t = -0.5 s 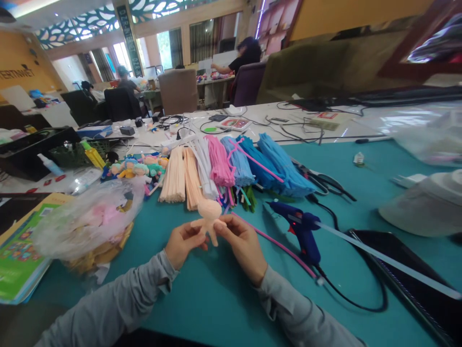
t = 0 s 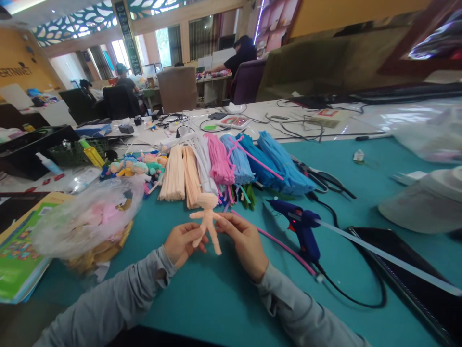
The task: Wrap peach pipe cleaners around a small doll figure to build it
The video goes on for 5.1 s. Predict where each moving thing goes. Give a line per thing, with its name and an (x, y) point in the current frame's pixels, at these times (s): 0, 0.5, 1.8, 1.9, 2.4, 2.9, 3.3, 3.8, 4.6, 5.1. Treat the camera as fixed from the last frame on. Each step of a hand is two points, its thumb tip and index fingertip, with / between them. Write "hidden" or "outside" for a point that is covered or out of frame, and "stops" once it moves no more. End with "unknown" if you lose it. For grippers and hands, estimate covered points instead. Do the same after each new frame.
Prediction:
peach pipe cleaner doll: (208, 218) (210, 220) (226, 223) (226, 223) (226, 224) (226, 225) (228, 226) (223, 228) (221, 228) (219, 233)
left hand: (205, 227)/(205, 233) (207, 232)/(208, 239) (219, 266)/(229, 253) (220, 268)/(231, 254) (219, 275)/(231, 257) (218, 274)/(232, 257) (206, 244)/(208, 237) (208, 236)/(206, 237) (212, 249)/(212, 240) (213, 245)/(213, 242)
right hand: (216, 217)/(212, 217) (219, 217)/(213, 216) (238, 202)/(219, 203) (238, 202)/(220, 205) (236, 203)/(219, 205) (236, 204)/(220, 206) (235, 203)/(222, 207) (230, 206)/(217, 207) (228, 207)/(215, 208) (228, 210)/(216, 206)

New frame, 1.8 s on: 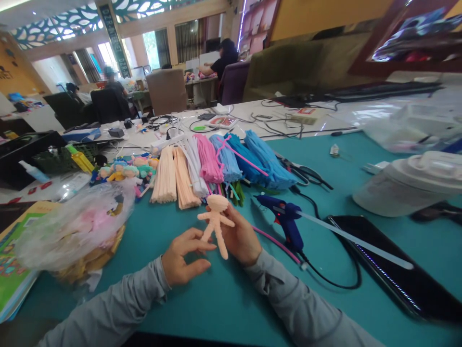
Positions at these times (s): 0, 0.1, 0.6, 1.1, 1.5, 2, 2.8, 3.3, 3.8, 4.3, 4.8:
peach pipe cleaner doll: (215, 220) (215, 220) (215, 221) (215, 222) (217, 222) (212, 225) (210, 226) (208, 230) (209, 229) (188, 223) (187, 231)
left hand: (210, 262)/(219, 249) (210, 264)/(220, 250) (210, 271)/(221, 252) (209, 270)/(222, 252) (196, 242)/(199, 235) (198, 234)/(197, 236) (202, 246)/(203, 238) (203, 243)/(204, 240) (210, 252)/(210, 237) (198, 228)/(203, 225) (198, 238)/(201, 233)
right hand: (225, 199)/(208, 202) (225, 199)/(208, 203) (224, 200)/(208, 203) (223, 201)/(209, 204) (222, 200)/(210, 205) (218, 203)/(206, 205) (216, 204)/(204, 206) (216, 207)/(205, 204) (211, 219)/(213, 208) (207, 237)/(203, 218) outside/(454, 324)

